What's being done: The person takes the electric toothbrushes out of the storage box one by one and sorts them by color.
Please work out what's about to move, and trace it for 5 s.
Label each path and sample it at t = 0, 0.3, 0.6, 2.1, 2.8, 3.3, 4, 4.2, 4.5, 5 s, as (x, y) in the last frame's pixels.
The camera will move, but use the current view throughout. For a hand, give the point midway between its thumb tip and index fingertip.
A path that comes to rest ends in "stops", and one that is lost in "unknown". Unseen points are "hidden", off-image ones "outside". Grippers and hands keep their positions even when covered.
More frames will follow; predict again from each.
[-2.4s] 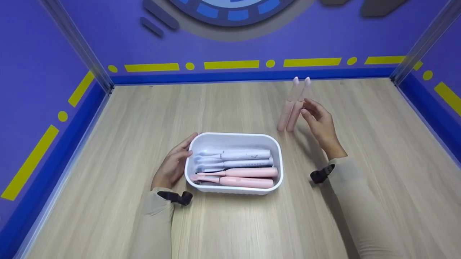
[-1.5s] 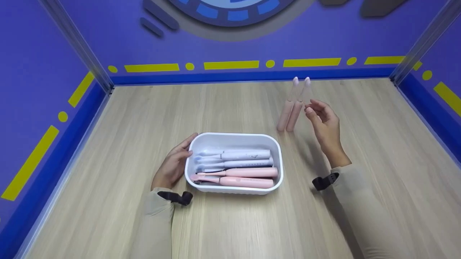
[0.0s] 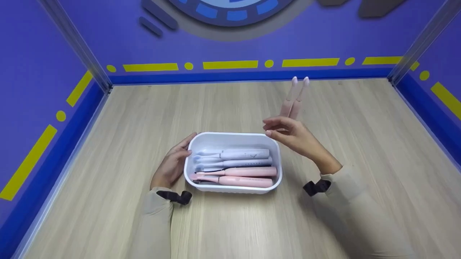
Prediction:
right hand: (268, 131) (260, 140) (254, 147) (243, 167) (244, 173) (245, 174) (244, 175) (244, 175) (246, 175) (250, 170)

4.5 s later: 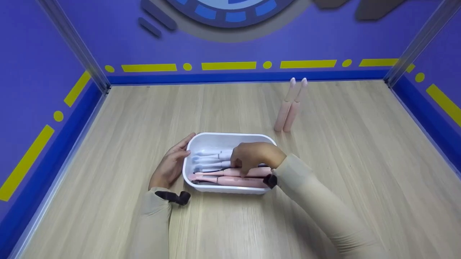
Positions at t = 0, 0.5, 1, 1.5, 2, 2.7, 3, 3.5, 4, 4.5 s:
pale pink electric toothbrush: (236, 172) (236, 172) (235, 172) (236, 170) (236, 168) (237, 165) (238, 162) (241, 157) (244, 153) (247, 149)
right hand: (244, 176) (248, 170) (248, 170) (249, 168) (248, 171) (245, 168) (245, 164) (247, 160) (250, 157) (253, 154)

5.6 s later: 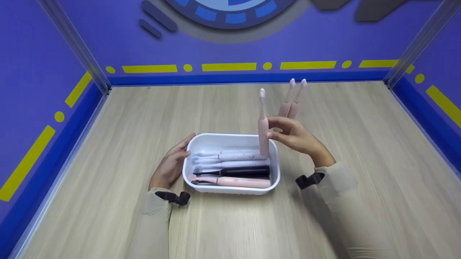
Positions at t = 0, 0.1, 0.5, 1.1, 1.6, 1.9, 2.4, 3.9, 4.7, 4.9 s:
pale pink electric toothbrush: (263, 127) (266, 124) (276, 117) (293, 108) (305, 106) (309, 105) (308, 108) (305, 109) stops
right hand: (268, 132) (271, 131) (279, 124) (294, 115) (306, 112) (309, 113) (309, 114) stops

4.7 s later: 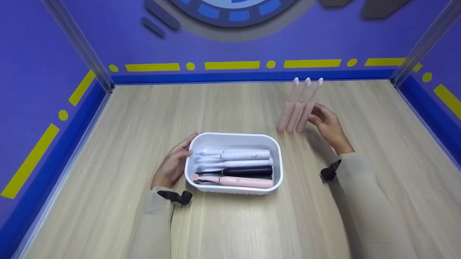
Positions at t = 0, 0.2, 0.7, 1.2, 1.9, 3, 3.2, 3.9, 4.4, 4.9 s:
right hand: (310, 112) (309, 113) (309, 113) (311, 113) (320, 111) (318, 109) (308, 113) (272, 141) (259, 159) (253, 169)

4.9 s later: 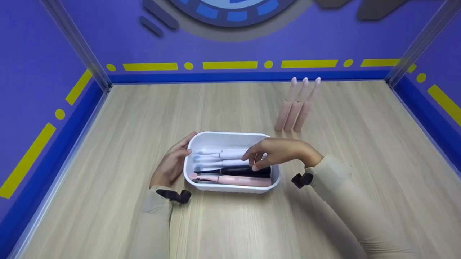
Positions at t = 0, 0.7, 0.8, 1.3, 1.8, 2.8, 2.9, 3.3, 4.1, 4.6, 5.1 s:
right hand: (252, 167) (246, 175) (246, 176) (248, 180) stops

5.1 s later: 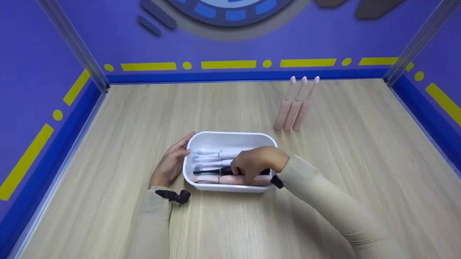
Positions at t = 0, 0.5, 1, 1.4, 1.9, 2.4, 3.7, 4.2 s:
pink electric toothbrush with metallic ring: (232, 180) (232, 180) (236, 172) (236, 165) (236, 160) (238, 150) (267, 118) (283, 113)
right hand: (250, 181) (250, 181) (251, 176) (250, 168) (249, 163) (251, 155) (274, 128) (286, 122)

